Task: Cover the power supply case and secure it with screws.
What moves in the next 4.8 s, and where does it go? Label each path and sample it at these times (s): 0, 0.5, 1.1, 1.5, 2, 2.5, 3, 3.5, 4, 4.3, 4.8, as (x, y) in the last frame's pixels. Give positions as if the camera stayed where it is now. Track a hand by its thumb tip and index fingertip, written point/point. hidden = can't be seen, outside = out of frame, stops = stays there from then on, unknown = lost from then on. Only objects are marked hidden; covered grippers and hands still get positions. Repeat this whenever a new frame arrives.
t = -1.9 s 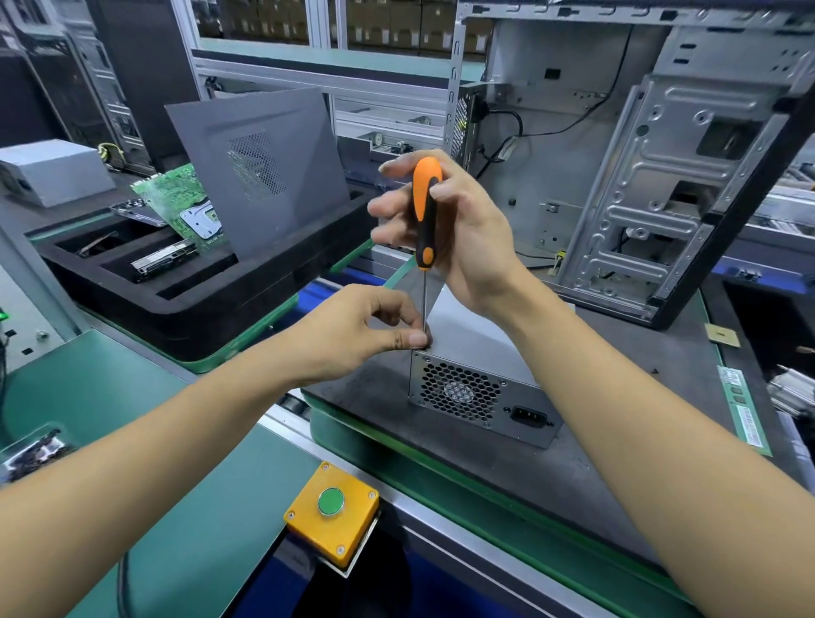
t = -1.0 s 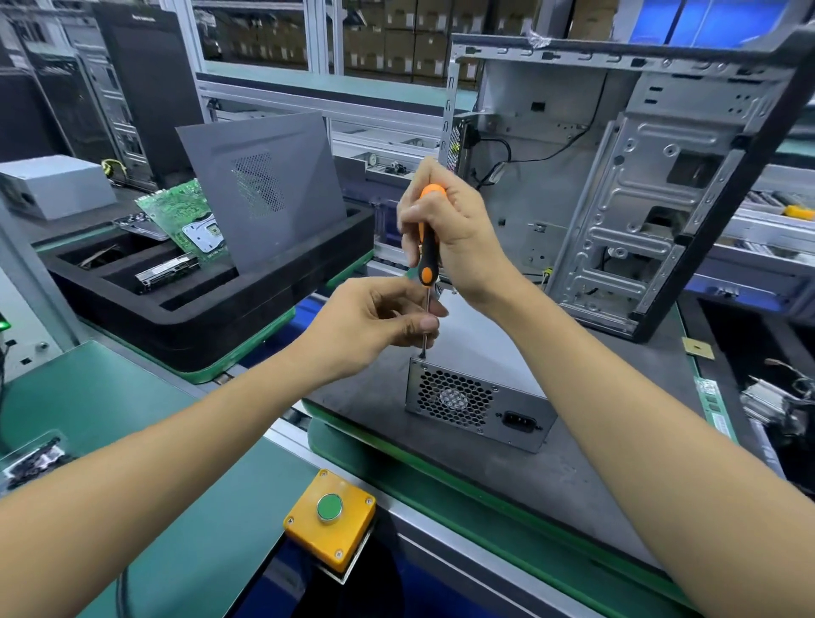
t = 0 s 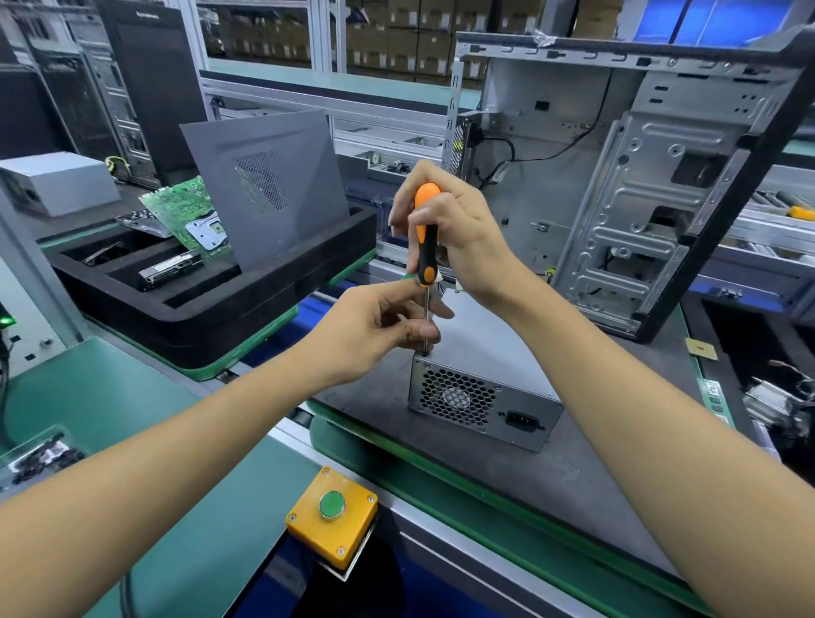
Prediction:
orange and black screwdriver: (427, 257) (424, 261) (428, 262) (425, 259) (430, 259) (434, 263) (443, 267) (432, 272) (439, 270) (422, 270) (432, 270)
left hand: (432, 325)/(447, 309) (435, 326)/(450, 301) (438, 345)/(447, 313) (442, 347)/(446, 318) (437, 352)/(433, 335) (438, 356)/(431, 340) stops
right hand: (414, 213)/(397, 215) (400, 218)/(405, 219) (399, 216)/(410, 214) (421, 217)/(393, 216) (436, 232)/(402, 190) (444, 242)/(427, 244) (450, 246)/(453, 228) (432, 246)/(439, 236) (446, 248)/(440, 235) (422, 243)/(418, 225) (446, 245)/(438, 228)

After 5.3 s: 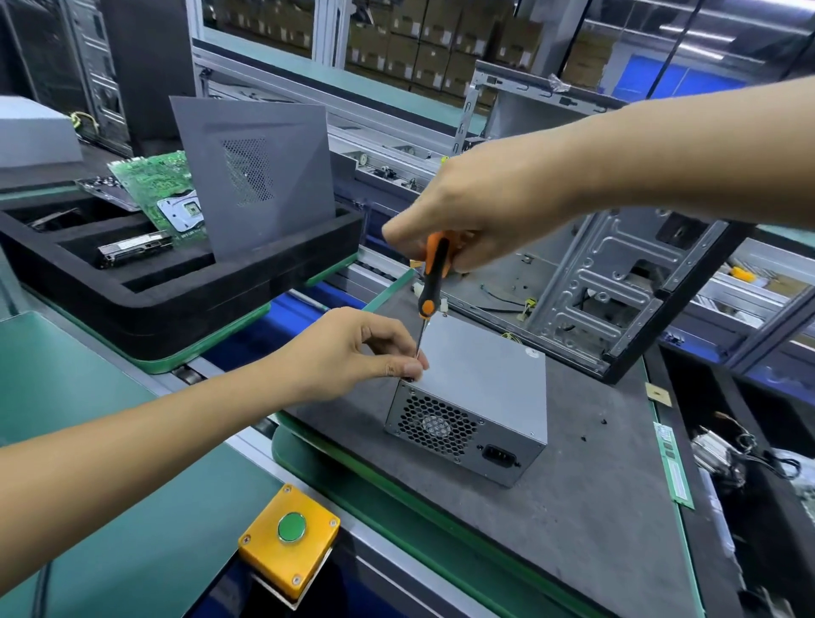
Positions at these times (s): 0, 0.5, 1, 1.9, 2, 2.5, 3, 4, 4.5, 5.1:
orange and black screwdriver: (430, 293) (427, 292) (437, 295) (443, 297) (438, 291) (434, 291) (440, 296) (434, 293) (428, 288) (487, 270)
left hand: (421, 370)/(422, 367) (426, 362)/(424, 357) (442, 332)/(454, 315) (451, 315)/(444, 299) (434, 306)/(440, 295) (432, 313)/(440, 300) (440, 317)/(450, 306) (425, 308)/(441, 301) (430, 299)/(446, 296) (501, 283)/(488, 267)
right hand: (445, 263)/(429, 250) (450, 268)/(427, 245) (464, 273)/(432, 251) (459, 275)/(444, 263) (456, 280)/(435, 253) (453, 282)/(431, 252) (453, 294)/(430, 257) (444, 287)/(429, 252) (429, 280)/(418, 253) (493, 258)/(493, 252)

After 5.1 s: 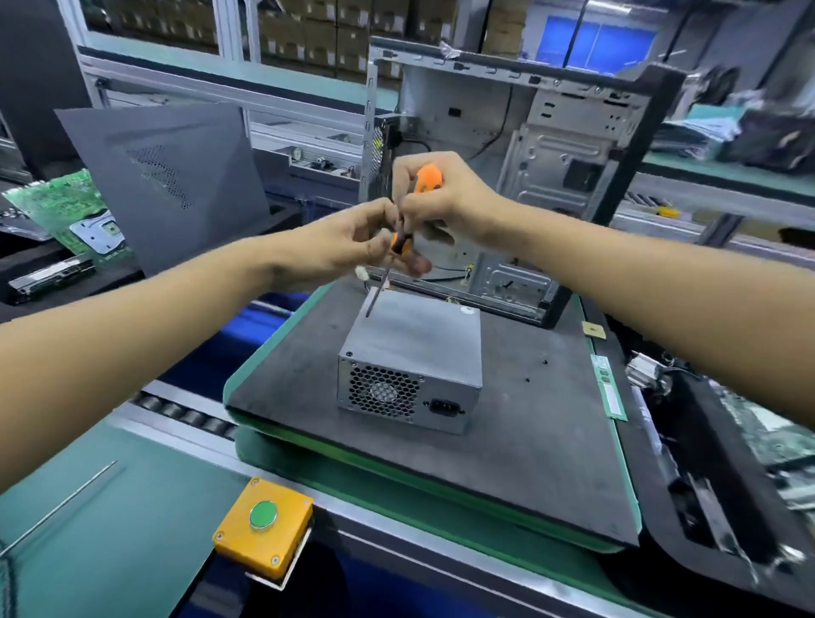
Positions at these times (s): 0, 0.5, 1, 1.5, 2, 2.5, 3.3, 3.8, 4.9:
orange and black screwdriver: (402, 237) (564, 260) (572, 245) (540, 215) (509, 214) (501, 221) (487, 235) stops
small black screw: (545, 361) (545, 361) (529, 332) (510, 299) (477, 289) hidden hidden hidden hidden
left hand: (411, 245)/(410, 235) (532, 346)/(522, 335) (546, 360)/(545, 354) (520, 300)/(517, 292) (474, 292)/(465, 290) (472, 294)/(465, 291) (472, 309)/(464, 307) (477, 298)/(469, 302) (480, 304)/(464, 304)
right hand: (404, 225)/(403, 219) (553, 247)/(560, 251) (561, 228)/(571, 233) (531, 187)/(542, 199) (503, 184)/(507, 192) (490, 192)/(500, 200) (478, 220)/(490, 218) (470, 220)/(496, 218) (481, 203)/(500, 186)

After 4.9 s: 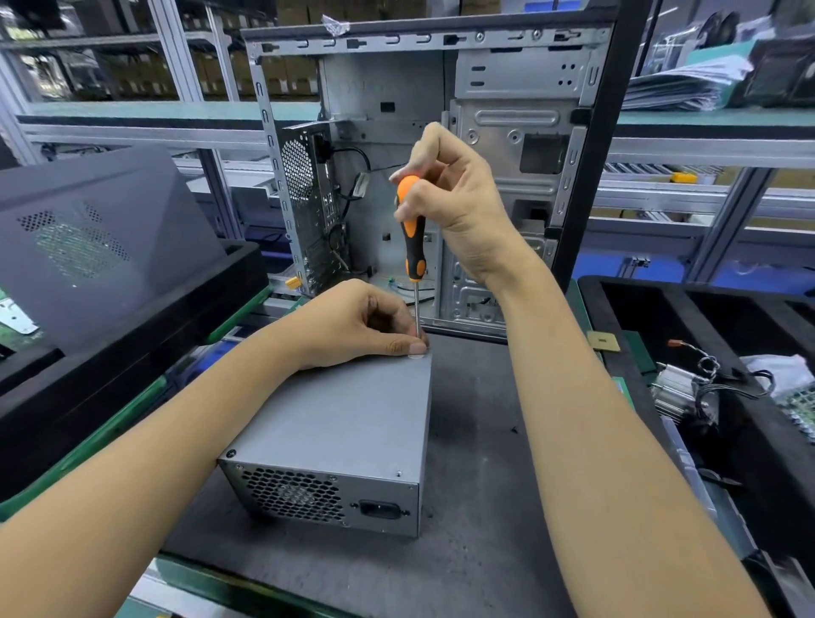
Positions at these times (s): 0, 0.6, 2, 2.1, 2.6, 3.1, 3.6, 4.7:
left hand: (426, 344)/(412, 345) (424, 344)/(415, 346) (414, 280)/(420, 277) (419, 271)/(423, 260) (426, 265)/(431, 241) (432, 262)/(436, 245) (419, 266)/(441, 248) (424, 255)/(426, 258)
right hand: (399, 214)/(417, 186) (375, 219)/(389, 191) (409, 205)/(418, 183) (400, 206)/(426, 180) (403, 218)/(429, 177) (408, 219)/(432, 178) (397, 212)/(425, 180) (426, 244)/(413, 221)

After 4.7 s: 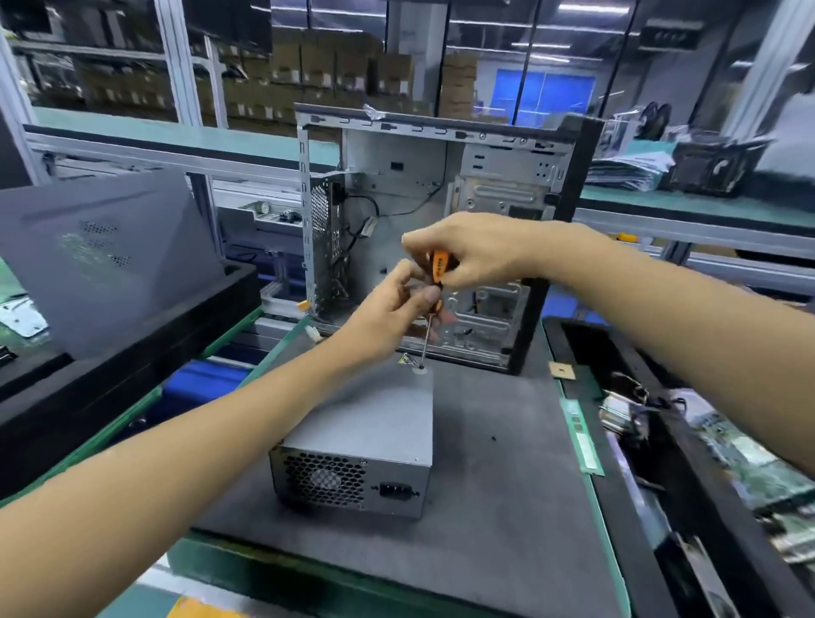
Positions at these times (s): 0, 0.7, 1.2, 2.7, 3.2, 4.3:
orange and black screwdriver: (434, 296) (426, 296) (423, 299) (425, 299) (489, 292) (559, 314)
left hand: (434, 292)/(434, 294) (449, 317)/(431, 303) (447, 316)/(438, 301) (434, 373)/(430, 345) (473, 380)/(463, 347) (479, 369)/(475, 377)
right hand: (440, 284)/(433, 267) (424, 282)/(437, 278) (422, 284)/(424, 280) (434, 276)/(430, 265) (493, 277)/(496, 262) (582, 296)/(587, 278)

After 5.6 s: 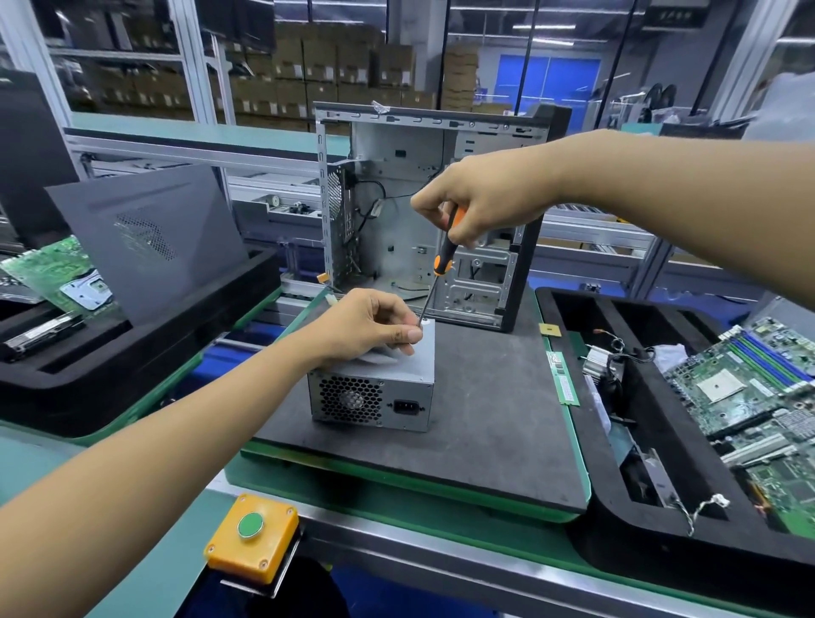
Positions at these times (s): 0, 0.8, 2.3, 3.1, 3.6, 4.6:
orange and black screwdriver: (443, 257) (438, 265) (431, 300) stops
small black screw: (418, 327) (419, 339) (421, 374) hidden hidden hidden
left hand: (420, 337)/(415, 333) (419, 346)/(418, 350) (418, 375)/(416, 371) (422, 377)/(414, 373) stops
right hand: (466, 242)/(461, 226) (454, 248)/(452, 233) (437, 282)/(439, 268) stops

